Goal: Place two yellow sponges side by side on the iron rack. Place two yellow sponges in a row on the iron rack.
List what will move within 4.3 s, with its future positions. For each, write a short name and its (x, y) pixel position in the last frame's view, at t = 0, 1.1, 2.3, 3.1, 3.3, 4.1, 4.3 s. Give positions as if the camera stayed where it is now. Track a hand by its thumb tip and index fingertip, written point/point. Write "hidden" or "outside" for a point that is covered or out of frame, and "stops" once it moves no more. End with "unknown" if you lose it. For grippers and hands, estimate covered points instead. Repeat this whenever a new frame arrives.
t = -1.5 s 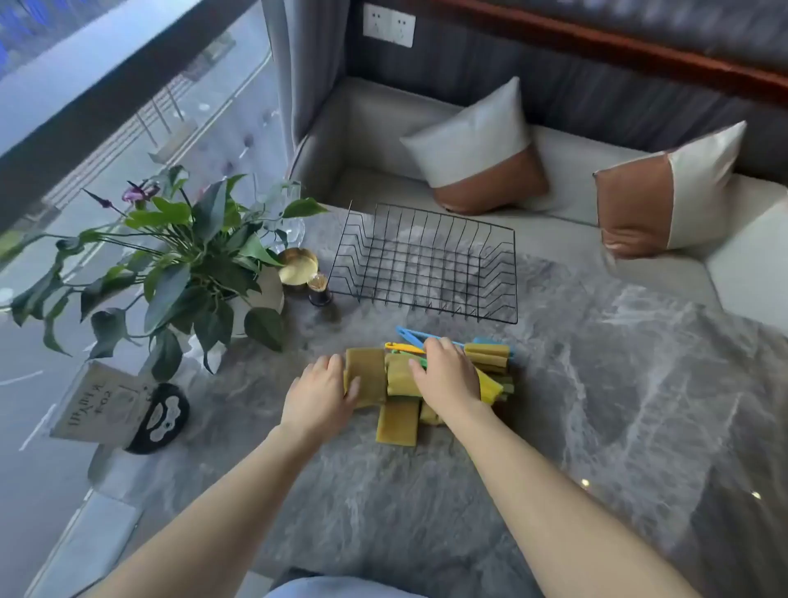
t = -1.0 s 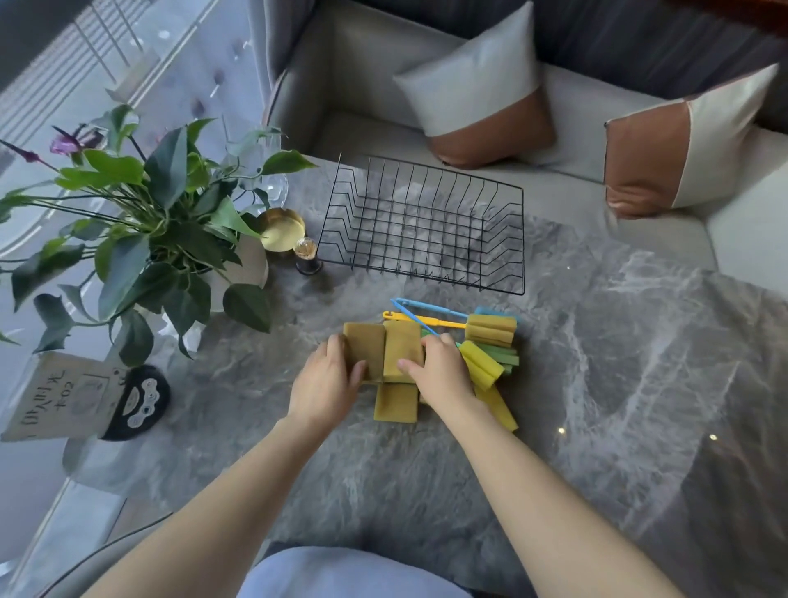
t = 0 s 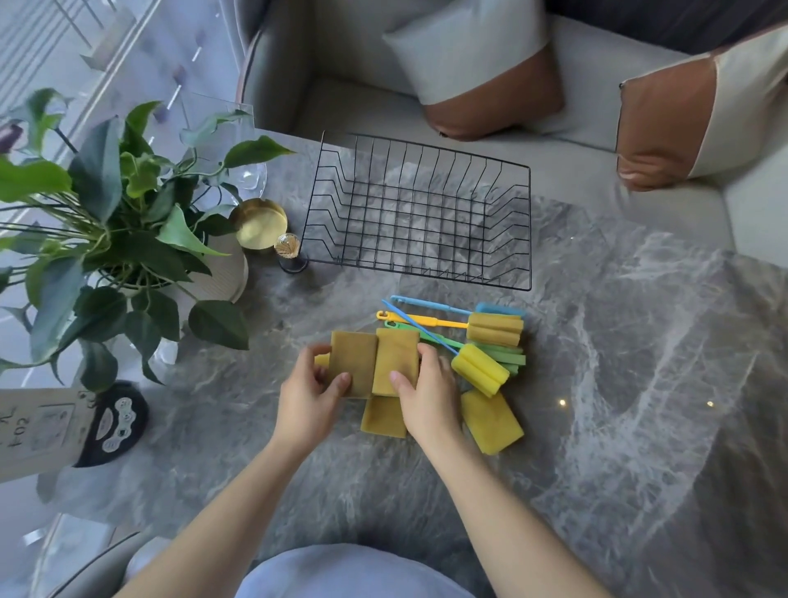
brownish-yellow sponge: (352, 364) (393, 205) (359, 194) stops
yellow sponge: (396, 361) (467, 221) (396, 200) stops
yellow sponge: (321, 363) (321, 363) (321, 363) (321, 363) (331, 377) (328, 386) (340, 363)
yellow sponge: (384, 415) (384, 415) (384, 415) (384, 415) (394, 403) (391, 397) (407, 383)
left hand: (345, 377)/(337, 356) (380, 207)/(374, 191) (361, 232)/(325, 193) (333, 376)/(323, 358) (323, 386)/(308, 371) (320, 386)/(311, 367) (330, 364)/(321, 343)
right hand: (395, 370)/(419, 344) (472, 230)/(489, 209) (401, 201)/(415, 191) (401, 378)/(408, 372) (397, 399)/(414, 385) (396, 408)/(411, 373) (412, 393)/(429, 357)

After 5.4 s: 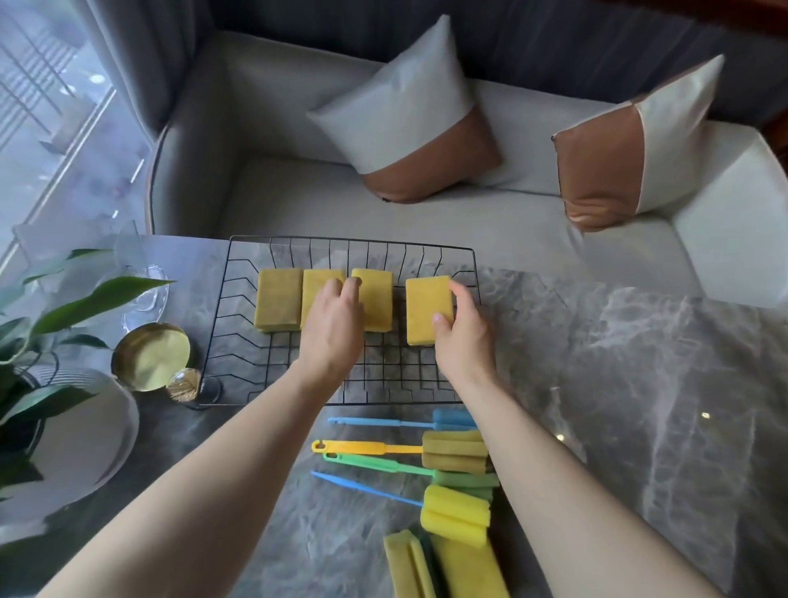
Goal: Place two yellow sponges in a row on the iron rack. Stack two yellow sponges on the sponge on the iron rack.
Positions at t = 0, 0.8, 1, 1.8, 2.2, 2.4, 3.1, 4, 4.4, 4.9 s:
yellow sponge: (428, 309) (409, 296) stops
yellow sponge with green backing: (413, 559) (413, 559) (413, 559) (413, 559) (420, 580) (399, 593) (315, 579) (290, 565) (277, 340) (276, 278)
bright yellow sponge: (470, 570) (470, 570) (470, 570) (470, 570) (460, 570) (456, 578) outside outside (400, 416) (362, 299)
left hand: (351, 305)/(353, 286) (358, 310)/(349, 276) (361, 310)/(349, 276) (370, 536)/(346, 480) outside/(400, 590) outside outside/(320, 597) (271, 589)/(263, 569) (256, 353)/(245, 325) (252, 285)/(251, 263)
right hand: (441, 312)/(451, 280) (399, 323)/(413, 288) (398, 327)/(410, 292) (477, 549)/(489, 522) outside/(483, 566) outside/(478, 571) outside outside/(410, 572) (411, 435)/(420, 386) (372, 303)/(375, 268)

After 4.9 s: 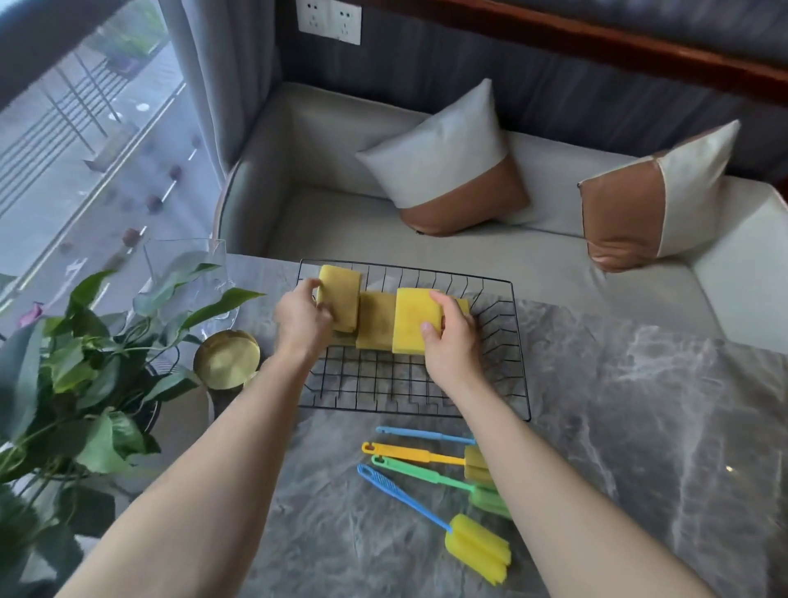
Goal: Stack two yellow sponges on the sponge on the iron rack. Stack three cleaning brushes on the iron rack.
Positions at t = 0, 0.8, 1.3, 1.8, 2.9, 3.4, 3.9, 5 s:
bright yellow sponge: (417, 321) (377, 303) (375, 301) (381, 306) stops
yellow brush with blue handle: (449, 528) (449, 528) (449, 528) (449, 528) (449, 542) (400, 531) (430, 397) (423, 397)
mustard brush with orange handle: (464, 461) (464, 461) (464, 461) (464, 461) (463, 468) (470, 468) (495, 353) (449, 368)
left hand: (321, 302)/(320, 284) (343, 316)/(321, 289) (345, 316)/(323, 288) (374, 397)/(359, 356) (466, 570)/(476, 516) (429, 537)/(429, 505) (459, 397)/(455, 367) (447, 399)/(446, 376)
right hand: (428, 324)/(431, 294) (376, 316)/(392, 285) (367, 324)/(390, 283) (409, 373)/(430, 338) (490, 494)/(495, 461) (507, 485)/(504, 454) (529, 374)/(529, 350) (473, 372)/(471, 357)

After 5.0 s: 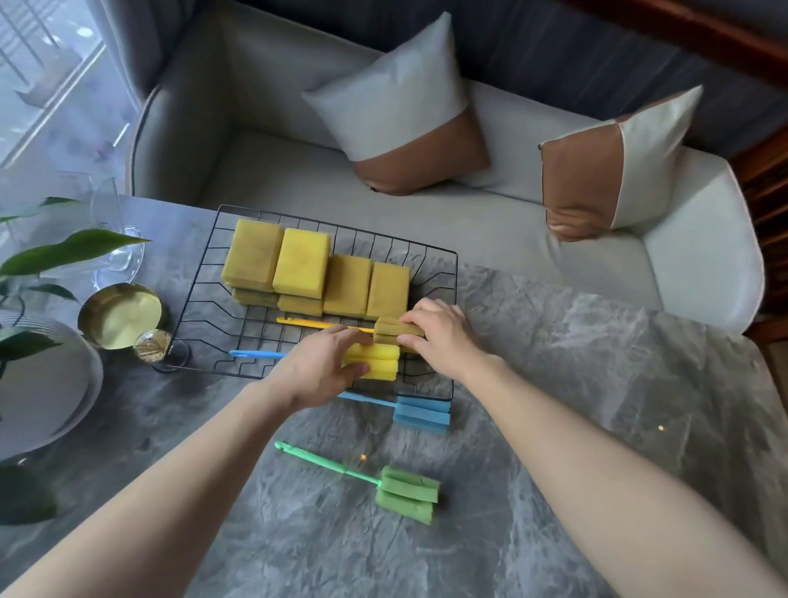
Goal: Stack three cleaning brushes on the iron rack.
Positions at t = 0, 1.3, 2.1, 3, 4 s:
yellow brush with blue handle: (342, 360) (369, 360) stops
green sponge brush: (379, 482) (379, 482) (379, 482) (363, 501) (339, 428)
blue sponge brush: (395, 406) (395, 406) (395, 406) (392, 405) (390, 337)
left hand: (366, 363)/(368, 339) (388, 360)/(379, 321) (382, 465)/(379, 429) (386, 512)/(392, 475) (374, 437)/(381, 394)
right hand: (398, 335)/(399, 320) (403, 369)/(407, 327) (455, 427)/(469, 414) (418, 434)/(428, 402) (429, 357)/(432, 338)

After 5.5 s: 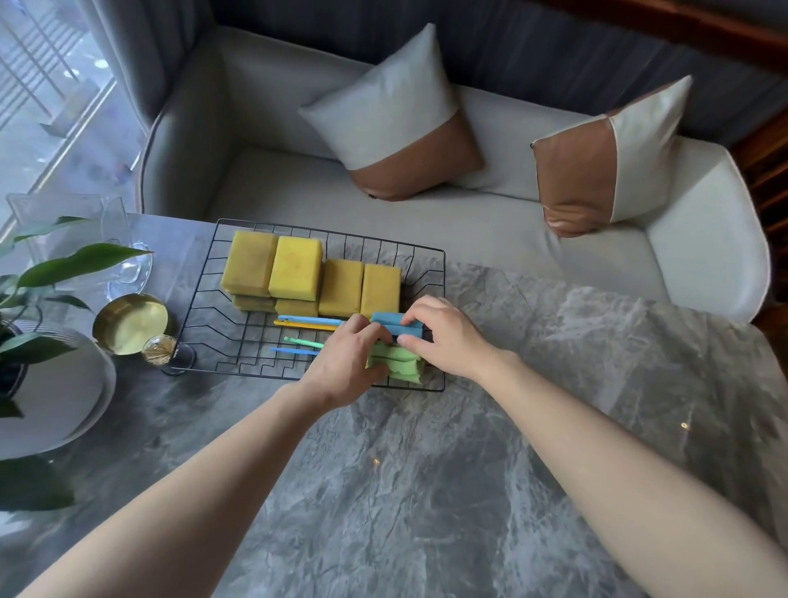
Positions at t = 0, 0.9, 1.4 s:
blue sponge brush: (373, 324) (384, 330) (389, 330)
left hand: (385, 371)/(387, 342) (392, 355)/(385, 314) (392, 355)/(386, 313)
right hand: (400, 339)/(404, 324) (410, 358)/(408, 321) (409, 365)/(413, 317)

